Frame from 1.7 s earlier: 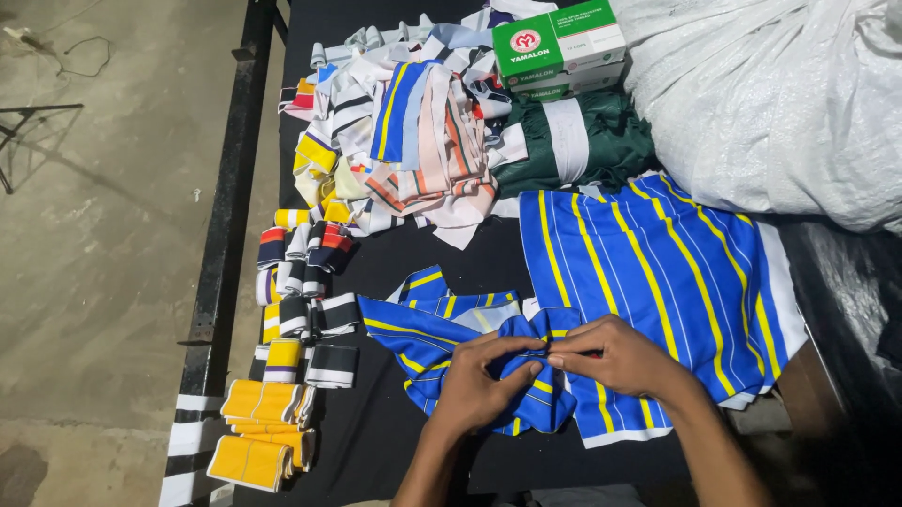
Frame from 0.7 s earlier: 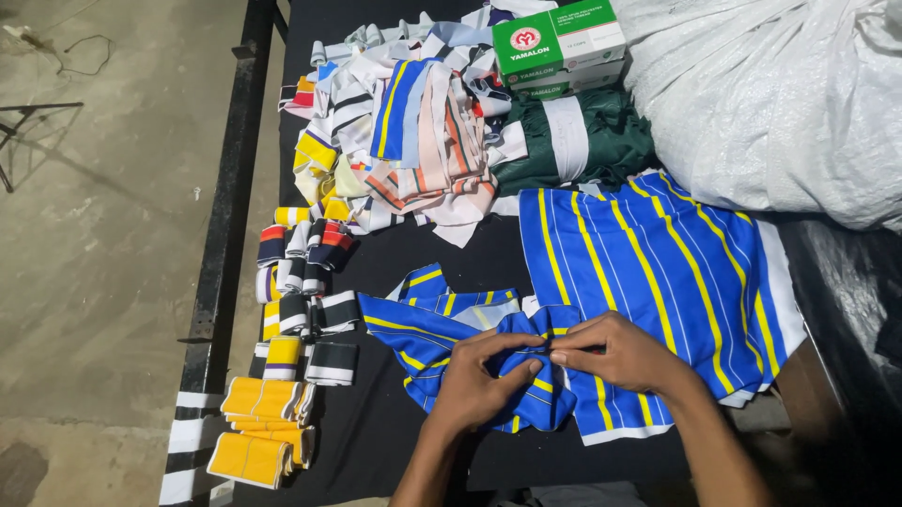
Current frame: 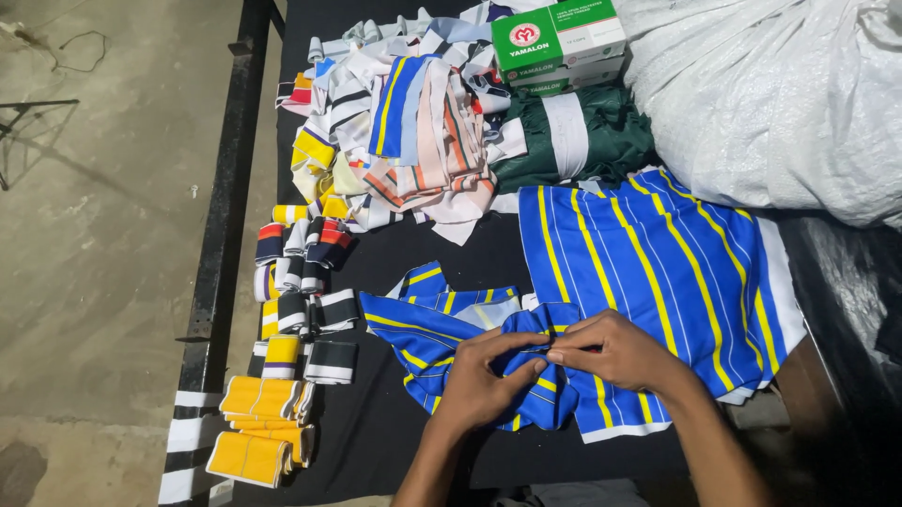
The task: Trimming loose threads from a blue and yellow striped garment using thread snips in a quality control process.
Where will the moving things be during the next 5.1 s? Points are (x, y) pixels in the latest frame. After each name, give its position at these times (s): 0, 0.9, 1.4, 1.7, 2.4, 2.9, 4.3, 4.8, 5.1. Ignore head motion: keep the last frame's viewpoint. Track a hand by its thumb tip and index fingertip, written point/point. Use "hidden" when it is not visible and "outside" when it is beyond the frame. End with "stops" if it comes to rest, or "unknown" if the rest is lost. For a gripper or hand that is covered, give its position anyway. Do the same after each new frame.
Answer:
blue and yellow striped garment: (461, 331) (461, 332) (462, 331) (461, 331) (460, 332) (461, 331) (483, 342) (466, 330) (470, 330)
red and black thread snips: (576, 348) (577, 350) (575, 349) (575, 349) (576, 351) (580, 351) (597, 322) (595, 310) (594, 309)
left hand: (546, 364)/(549, 339) (546, 364)/(549, 336) (546, 364)/(549, 332) (546, 364)/(548, 332) (546, 364)/(549, 331) (540, 357)/(547, 328) (502, 335)/(488, 332) (502, 344)/(529, 330) (517, 345)/(535, 335)
right hand: (550, 361)/(542, 365) (547, 361)/(547, 368) (545, 362)/(541, 368) (545, 360)/(543, 369) (543, 361)/(534, 359) (561, 369)/(545, 351) (571, 333)/(562, 330) (568, 317)/(560, 316) (567, 313)/(562, 320)

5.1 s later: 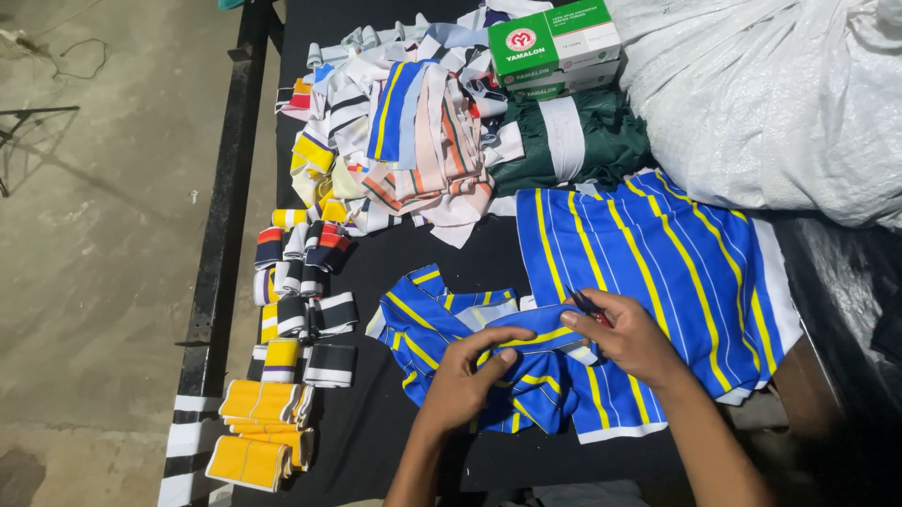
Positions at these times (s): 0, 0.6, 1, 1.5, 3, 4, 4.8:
red and black thread snips: (591, 310) (592, 310) (584, 338) (581, 343) stops
left hand: (515, 347)/(532, 337) (535, 356)/(535, 345) (530, 350)/(536, 343) (530, 349)/(532, 331) (538, 355)/(540, 336) (545, 359)/(544, 337) (547, 363)/(545, 333)
right hand: (564, 315)/(560, 322) (565, 312)/(556, 302) (560, 347)/(542, 343) (559, 349)/(543, 341) (554, 356)/(542, 344) stops

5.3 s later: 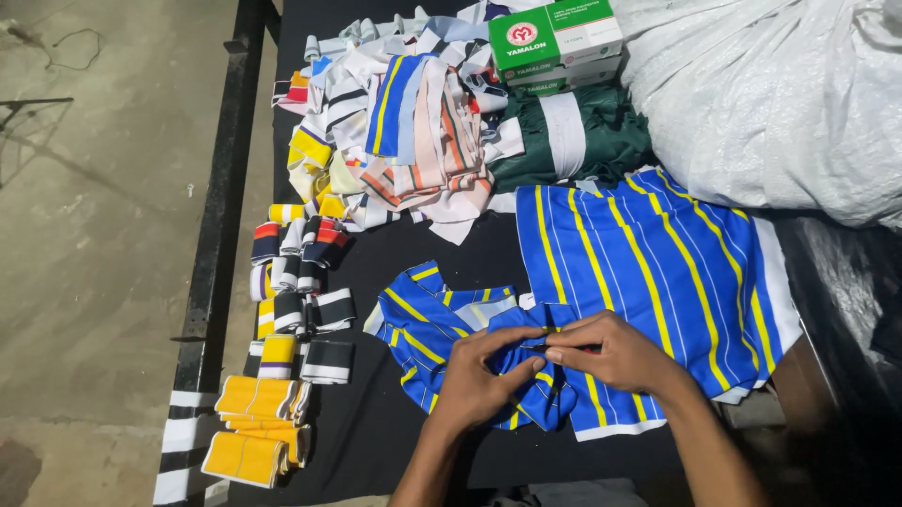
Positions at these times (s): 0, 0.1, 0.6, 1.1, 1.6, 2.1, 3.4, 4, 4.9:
right hand: (549, 358)/(536, 346) (549, 357)/(535, 350) (548, 358)/(534, 351) (550, 357)/(537, 352) (546, 357)/(543, 367) (552, 357)/(537, 344) stops

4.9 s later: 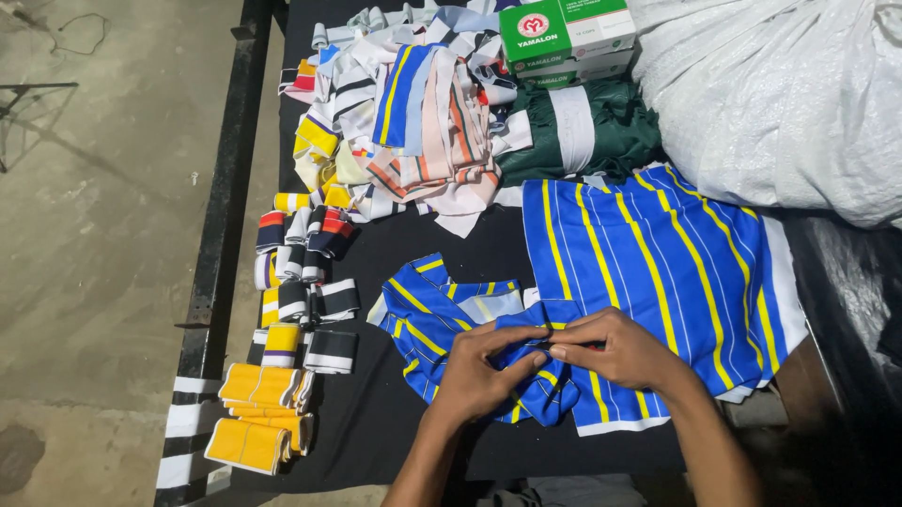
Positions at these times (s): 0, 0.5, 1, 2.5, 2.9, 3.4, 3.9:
blue and yellow striped garment: (467, 323) (466, 322) (467, 324) (466, 323) (460, 328) (479, 345) (484, 323)
red and black thread snips: (582, 345) (583, 346) (582, 345) (583, 343) (578, 327) (594, 324) (583, 311)
left hand: (545, 358)/(546, 329) (546, 359)/(548, 329) (544, 358)/(546, 328) (541, 355)/(543, 319) (520, 344)/(523, 288) (499, 346)/(504, 335) (493, 325)/(478, 316)
right hand: (553, 355)/(540, 343) (551, 356)/(537, 347) (552, 354)/(538, 343) (570, 354)/(550, 340) (546, 344)/(523, 311) (568, 341)/(561, 336) (558, 321)/(544, 311)

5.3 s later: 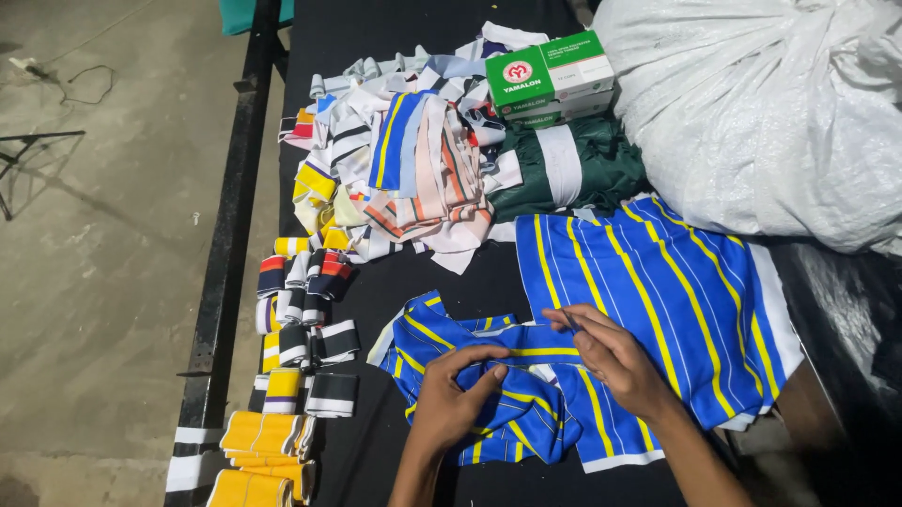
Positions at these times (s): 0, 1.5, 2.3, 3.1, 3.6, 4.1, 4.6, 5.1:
blue and yellow striped garment: (474, 372) (460, 357) stops
red and black thread snips: (574, 325) (579, 373) stops
left hand: (504, 367)/(509, 350) (526, 382)/(530, 359) stops
right hand: (576, 333)/(544, 314) (555, 380)/(542, 375) (552, 377)/(536, 370) stops

